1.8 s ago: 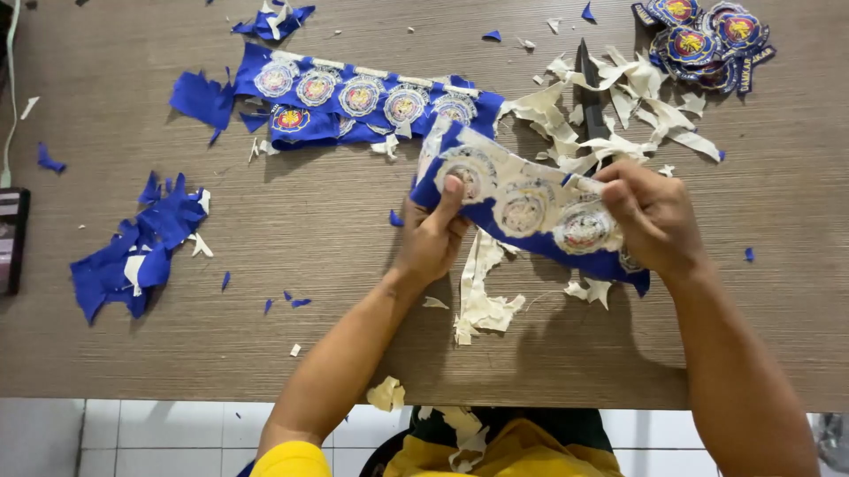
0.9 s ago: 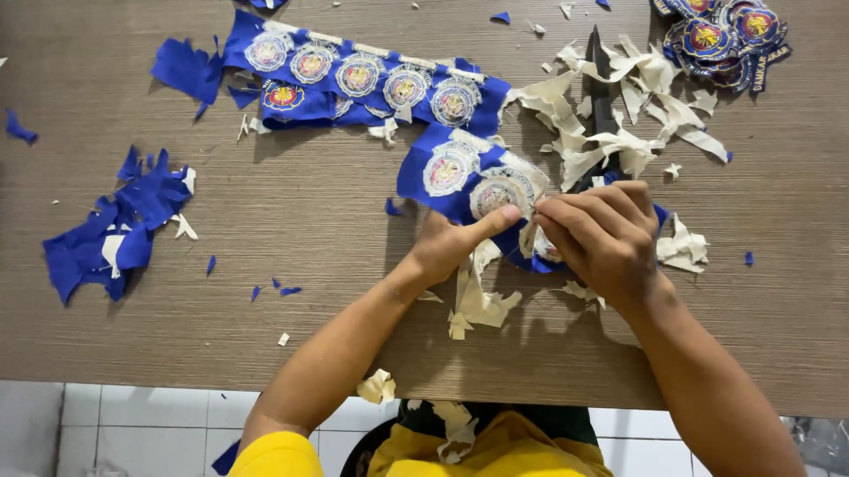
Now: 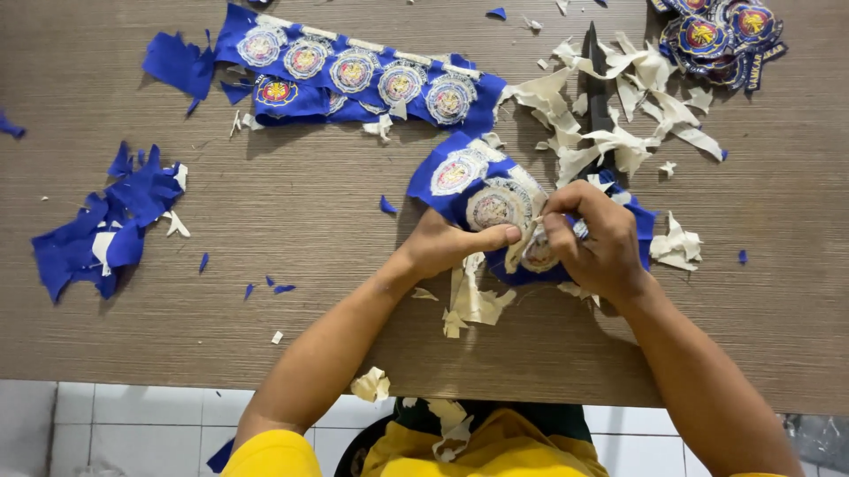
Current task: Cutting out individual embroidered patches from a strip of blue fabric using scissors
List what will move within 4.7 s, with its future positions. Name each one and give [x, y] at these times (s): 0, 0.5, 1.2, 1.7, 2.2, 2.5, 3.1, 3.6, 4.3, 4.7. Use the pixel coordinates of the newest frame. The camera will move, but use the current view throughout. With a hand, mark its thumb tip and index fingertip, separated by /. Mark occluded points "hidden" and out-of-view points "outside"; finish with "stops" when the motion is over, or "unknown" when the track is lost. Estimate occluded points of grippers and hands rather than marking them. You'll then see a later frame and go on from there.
blue fabric strip with embroidered patches: [511, 212] [506, 213] [501, 213] [503, 218] [508, 225] [498, 221] [503, 227] [510, 222] [515, 239] [514, 226]
left hand: [521, 235]/[513, 187] [532, 223]/[510, 179] [530, 222]/[514, 190] [533, 231]/[514, 202] [526, 234]/[505, 196] [534, 234]/[516, 201] [519, 245]/[517, 217] [509, 214]/[512, 200] [522, 218]/[506, 194] [478, 159]/[498, 168]
right hand: [550, 212]/[545, 215] [530, 216]/[531, 214] [523, 224]/[531, 200] [526, 209]/[531, 210] [554, 205]/[540, 204] [526, 211]/[530, 207] [553, 216]/[547, 217] [523, 227]/[552, 193] [594, 180]/[591, 183] [546, 205]/[542, 196]

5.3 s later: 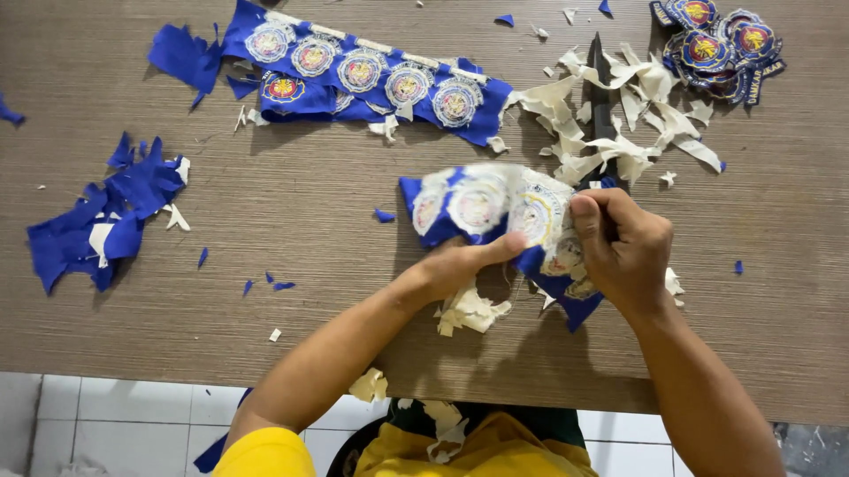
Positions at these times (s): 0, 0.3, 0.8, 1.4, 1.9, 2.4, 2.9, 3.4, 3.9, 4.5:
blue fabric strip with embroidered patches: [517, 225] [510, 205] [495, 204] [486, 198] [481, 207] [480, 212] [480, 199] [485, 194] [494, 198] [493, 196]
left hand: [547, 221]/[541, 222] [511, 196]/[510, 191] [517, 193]/[509, 187] [514, 200]/[507, 188] [524, 194]/[500, 191] [523, 187]/[492, 189] [473, 168]/[478, 166] [478, 171]/[486, 176] [507, 193]/[495, 189] [510, 198]/[500, 190]
right hand: [584, 199]/[576, 209] [587, 184]/[570, 189] [540, 204]/[531, 194] [530, 205]/[537, 204] [520, 219]/[531, 217] [522, 221]/[530, 231] [573, 209]/[572, 209] [516, 215]/[520, 193] [523, 214]/[532, 199] [526, 217]/[526, 212]

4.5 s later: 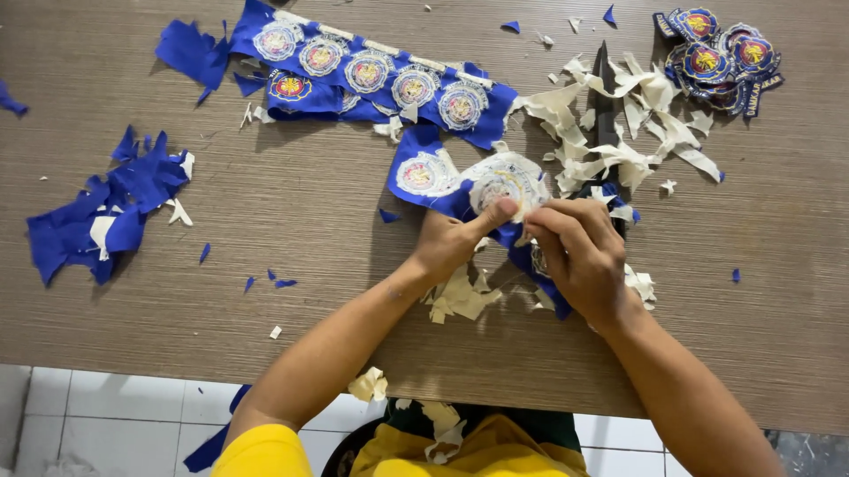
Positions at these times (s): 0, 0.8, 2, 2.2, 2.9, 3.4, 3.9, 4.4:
blue fabric strip with embroidered patches: [499, 199] [514, 203] [507, 208] [504, 210] [493, 204] [499, 206] [510, 212] [509, 214]
left hand: [515, 201]/[505, 193] [525, 246]/[517, 189] [533, 235]/[526, 195] [540, 231]/[532, 209] [532, 212]/[510, 188] [543, 227]/[520, 197] [541, 233]/[527, 200] [535, 224]/[522, 196]
right hand: [530, 220]/[531, 215] [551, 227]/[548, 229] [541, 230]/[532, 223] [540, 225]/[538, 221] [546, 217]/[563, 198] [534, 216]/[540, 216] [560, 227]/[555, 230] [529, 230]/[552, 204]

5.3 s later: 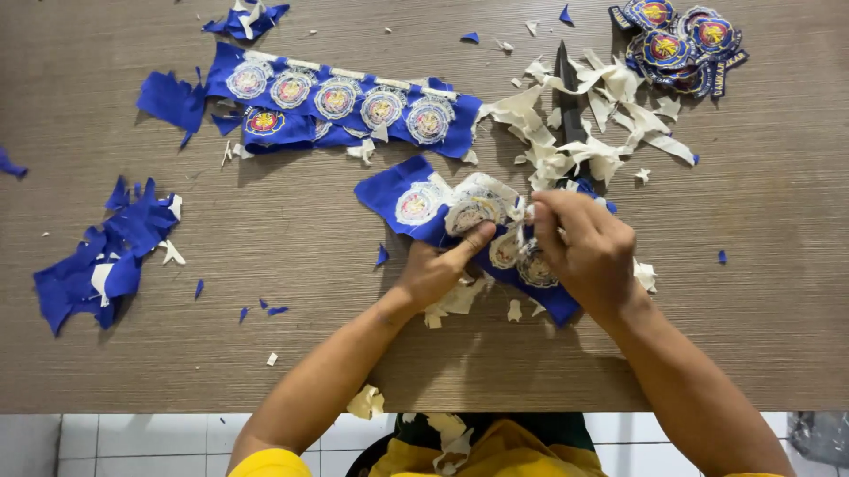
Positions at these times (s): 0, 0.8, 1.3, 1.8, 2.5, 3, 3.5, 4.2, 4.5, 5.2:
blue fabric strip with embroidered patches: [480, 223] [476, 218] [463, 206] [463, 216] [461, 219] [464, 219] [481, 232] [478, 224] [464, 212] [466, 219]
left hand: [499, 211]/[485, 198] [501, 219]/[492, 202] [463, 191]/[457, 173] [494, 219]/[473, 190] [507, 226]/[484, 195] [497, 232]/[491, 205] [509, 266]/[508, 236] [500, 252]/[493, 215] [511, 218]/[485, 189] [505, 236]/[489, 210]
right hand: [535, 206]/[533, 197] [535, 210]/[531, 208] [582, 171]/[579, 165] [518, 228]/[513, 214] [501, 228]/[505, 219] [503, 230]/[508, 228] [584, 180]/[574, 195] [528, 218]/[521, 217] [515, 240]/[520, 221] [511, 228]/[513, 234]

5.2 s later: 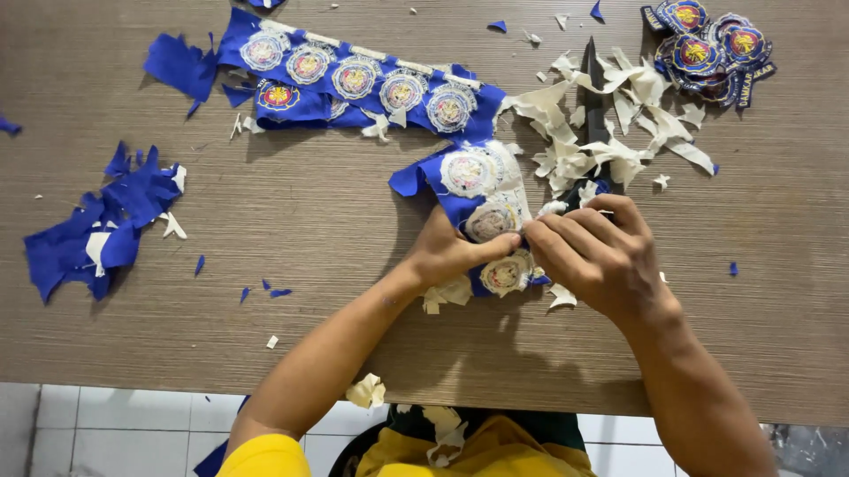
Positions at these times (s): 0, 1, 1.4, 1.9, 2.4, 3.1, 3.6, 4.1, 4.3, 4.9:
blue fabric strip with embroidered patches: [486, 212] [486, 216] [485, 220] [478, 199] [496, 216] [485, 195] [494, 200] [493, 195] [489, 195] [490, 214]
left hand: [524, 232]/[508, 205] [525, 227]/[511, 213] [525, 229]/[514, 210] [476, 181]/[473, 161] [520, 218]/[517, 178] [516, 209]/[508, 179] [519, 219]/[518, 186] [512, 213]/[505, 180] [525, 230]/[518, 194] [526, 245]/[528, 208]
right hand: [533, 224]/[534, 230] [539, 229]/[551, 204] [531, 229]/[532, 229] [559, 245]/[544, 181] [546, 217]/[557, 197] [510, 233]/[526, 213] [546, 213]/[547, 210] [532, 221]/[539, 204] [533, 214]/[536, 210] [562, 220]/[555, 222]

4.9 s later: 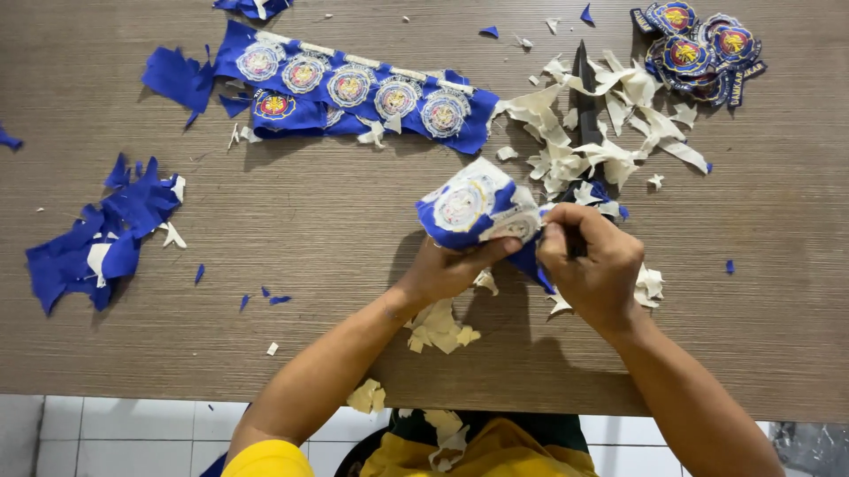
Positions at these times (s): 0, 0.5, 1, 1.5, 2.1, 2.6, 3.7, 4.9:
blue fabric strip with embroidered patches: [486, 217] [485, 211] [478, 206] [478, 223] [491, 228] [482, 212] [498, 228] [504, 242]
left hand: [522, 248]/[522, 212] [507, 228]/[506, 196] [528, 258]/[529, 216] [517, 242]/[514, 240] [512, 255]/[513, 213] [492, 186]/[479, 172] [524, 230]/[522, 197] [519, 230]/[508, 205]
right hand: [557, 222]/[550, 225] [557, 222]/[548, 224] [534, 224]/[525, 225] [520, 248]/[517, 263] [612, 205]/[598, 212] [587, 183]/[572, 190] [589, 178]/[582, 177] [532, 217]/[548, 189]

